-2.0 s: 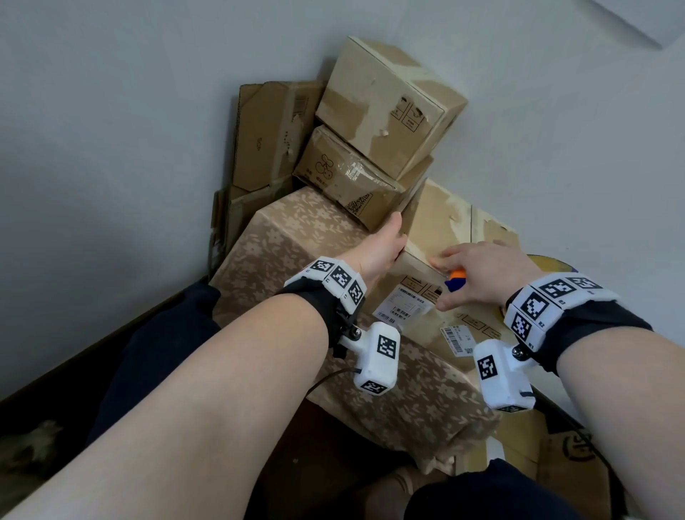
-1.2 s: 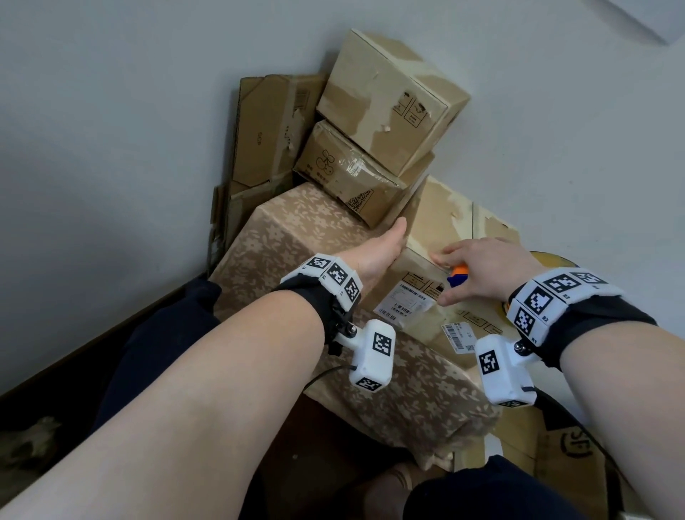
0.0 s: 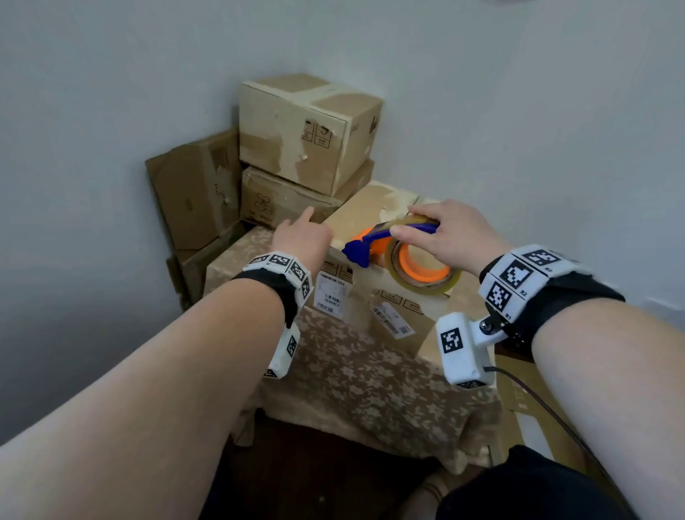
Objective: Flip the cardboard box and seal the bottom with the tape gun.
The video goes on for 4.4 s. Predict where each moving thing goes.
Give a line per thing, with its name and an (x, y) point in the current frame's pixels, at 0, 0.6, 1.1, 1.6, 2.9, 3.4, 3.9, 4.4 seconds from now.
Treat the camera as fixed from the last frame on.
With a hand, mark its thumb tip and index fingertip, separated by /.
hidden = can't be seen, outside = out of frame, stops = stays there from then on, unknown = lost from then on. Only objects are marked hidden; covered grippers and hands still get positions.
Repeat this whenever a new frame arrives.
orange and blue tape gun: (405, 253) (412, 257) (473, 274) (468, 284) (432, 279) (444, 273) (454, 286) (443, 289)
left hand: (310, 245)/(326, 245) (337, 254)/(344, 251) (332, 252)/(348, 239) (351, 274)/(348, 241) (362, 279)/(347, 253) (354, 277)/(377, 244) (351, 280)/(375, 233) (350, 281)/(374, 232)
right hand: (390, 227)/(407, 213) (416, 221)/(418, 241) (475, 243)/(480, 256) (474, 254)/(475, 271) (438, 250)/(444, 262) (449, 249)/(452, 259) (460, 267)/(472, 279) (455, 281)/(455, 294)

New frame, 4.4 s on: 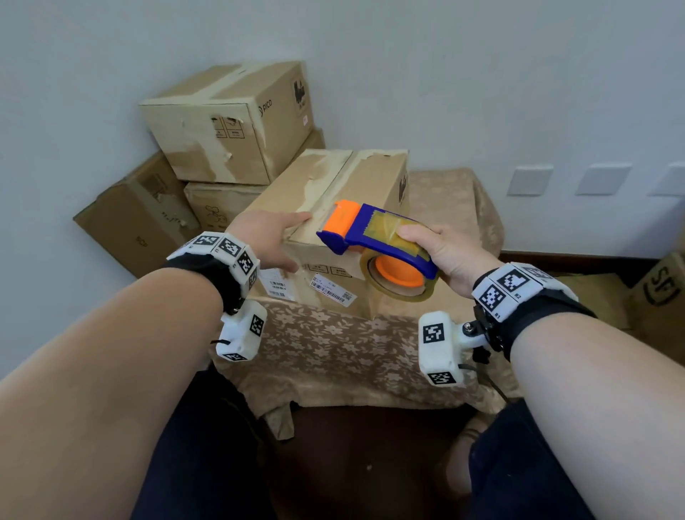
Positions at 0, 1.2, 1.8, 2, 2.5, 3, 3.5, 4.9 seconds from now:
orange and blue tape gun: (382, 244) (392, 245) (435, 249) (437, 252) (442, 246) (429, 265) (423, 276) (443, 291)
left hand: (297, 266)/(309, 207) (393, 195)/(355, 227) (379, 210)/(354, 235) (385, 217)/(360, 238) (378, 210)/(358, 235) (372, 232)/(388, 239) (366, 236)/(376, 214) (370, 242)/(372, 213)
right hand: (392, 231)/(396, 245) (393, 229)/(402, 243) (434, 228)/(445, 245) (437, 229)/(452, 249) (443, 221)/(450, 238) (431, 243)/(449, 262) (431, 256)/(438, 274) (448, 270)/(455, 294)

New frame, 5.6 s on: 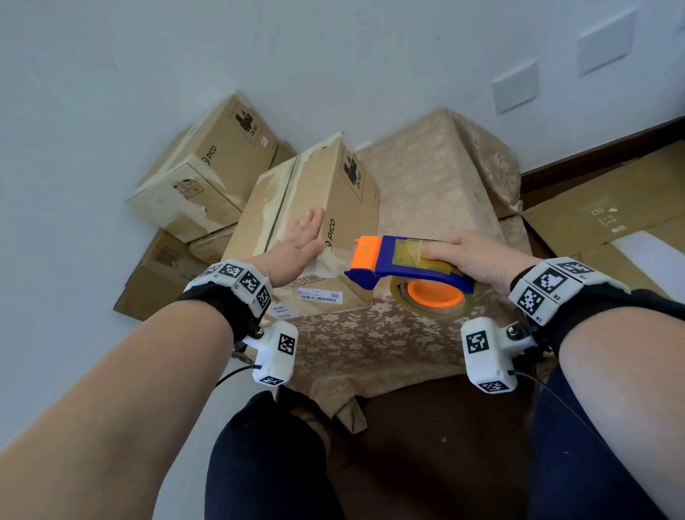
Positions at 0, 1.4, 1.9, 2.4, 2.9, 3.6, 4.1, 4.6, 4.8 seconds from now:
orange and blue tape gun: (412, 272) (401, 274) (387, 199) (291, 199) (306, 186) stops
cardboard box with white shipping labels: (305, 225) (305, 225) (305, 225) (305, 225) (305, 225) (305, 225) (305, 225) (305, 225) (304, 241)
left hand: (323, 241)/(321, 210) (327, 248)/(322, 203) (336, 257)/(330, 196) (300, 280)/(298, 227) (289, 257)/(300, 229) (287, 260)/(300, 234) (288, 260)/(301, 235) (288, 260)/(302, 235) (285, 272)/(301, 229)
right hand: (410, 246)/(424, 270) (383, 248)/(400, 258) (378, 191)/(381, 199) (293, 203)/(287, 186) (313, 214)/(304, 216) (330, 263)/(318, 246) (320, 271)/(311, 253) (307, 262)/(311, 249) (306, 259)/(310, 249)

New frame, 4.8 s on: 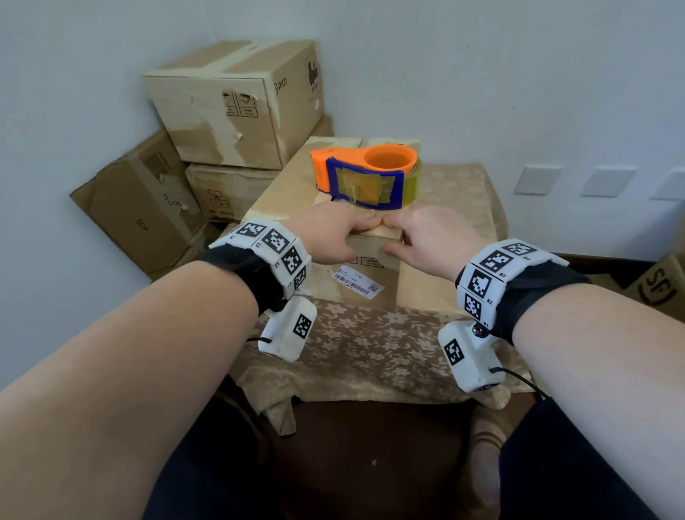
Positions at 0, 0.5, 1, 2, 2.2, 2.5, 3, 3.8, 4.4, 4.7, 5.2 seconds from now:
cardboard box with white shipping labels: (332, 222) (364, 219) (369, 224) (365, 219) stops
left hand: (357, 247)/(386, 211) (402, 239)/(430, 227) (275, 218)/(318, 201) (292, 251)/(308, 206) (293, 249)/(308, 209) (294, 240)/(307, 208) (305, 226)/(302, 217) (357, 236)/(321, 223) (358, 252)/(324, 229) (384, 226)/(339, 230) (400, 235)/(363, 223)
right hand: (381, 243)/(382, 234) (438, 227)/(428, 216) (410, 240)/(432, 224) (329, 229)/(345, 232) (322, 227)/(344, 232) (319, 225)/(344, 229) (315, 234)/(345, 236) (353, 232)/(358, 225) (366, 249)/(358, 219) (402, 207)/(421, 229) (407, 237)/(412, 215)

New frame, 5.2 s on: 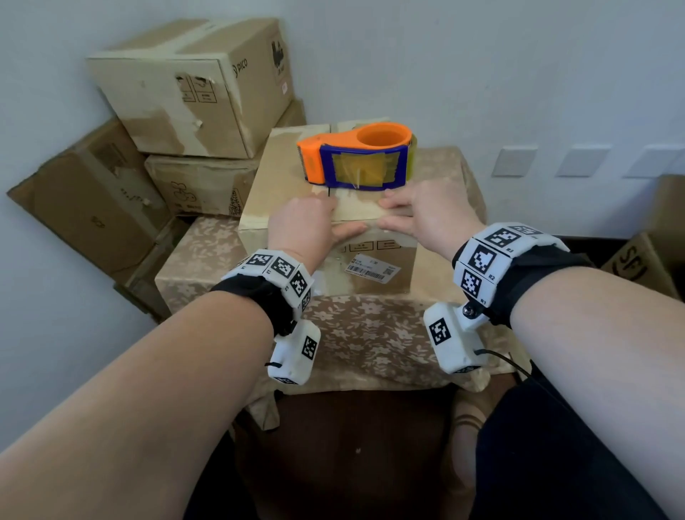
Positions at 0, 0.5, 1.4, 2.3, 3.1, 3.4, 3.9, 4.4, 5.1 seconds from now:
left hand: (367, 223)/(330, 212) (383, 216)/(334, 218) (399, 223)/(360, 212) (251, 213)/(253, 202) (244, 214)/(258, 199) (236, 201)/(257, 202) (231, 196)/(257, 198) (231, 196)/(258, 198) (243, 204)/(258, 198)
right hand: (374, 225)/(380, 202) (394, 216)/(398, 195) (398, 218)/(408, 209) (307, 216)/(319, 205) (266, 231)/(283, 195) (238, 225)/(282, 194) (240, 238)/(286, 201) (236, 239)/(287, 196) (247, 229)/(265, 193)

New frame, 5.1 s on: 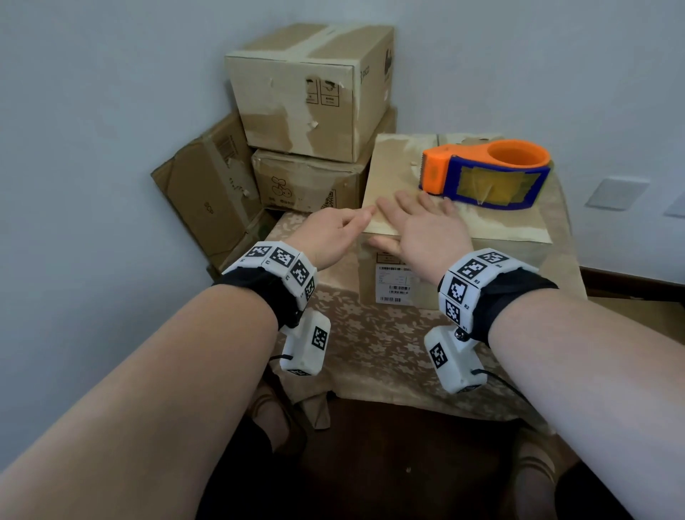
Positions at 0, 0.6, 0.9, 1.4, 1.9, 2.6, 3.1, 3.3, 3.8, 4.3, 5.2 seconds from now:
left hand: (369, 211)/(377, 207) (384, 234)/(372, 201) (383, 236)/(365, 221) (476, 235)/(470, 222) (502, 235)/(509, 206) (503, 233)/(512, 206) (499, 235)/(512, 207) (490, 238)/(508, 211) (400, 231)/(407, 207) (409, 229)/(405, 215) (423, 229)/(407, 234)
right hand: (367, 236)/(381, 202) (451, 235)/(445, 205) (512, 235)/(503, 220) (539, 238)/(560, 261) (535, 244)/(544, 261) (514, 286)/(527, 297) (529, 245)/(558, 261) (531, 233)/(576, 244) (468, 227)/(492, 236) (438, 229)/(458, 236) (518, 228)/(544, 242)

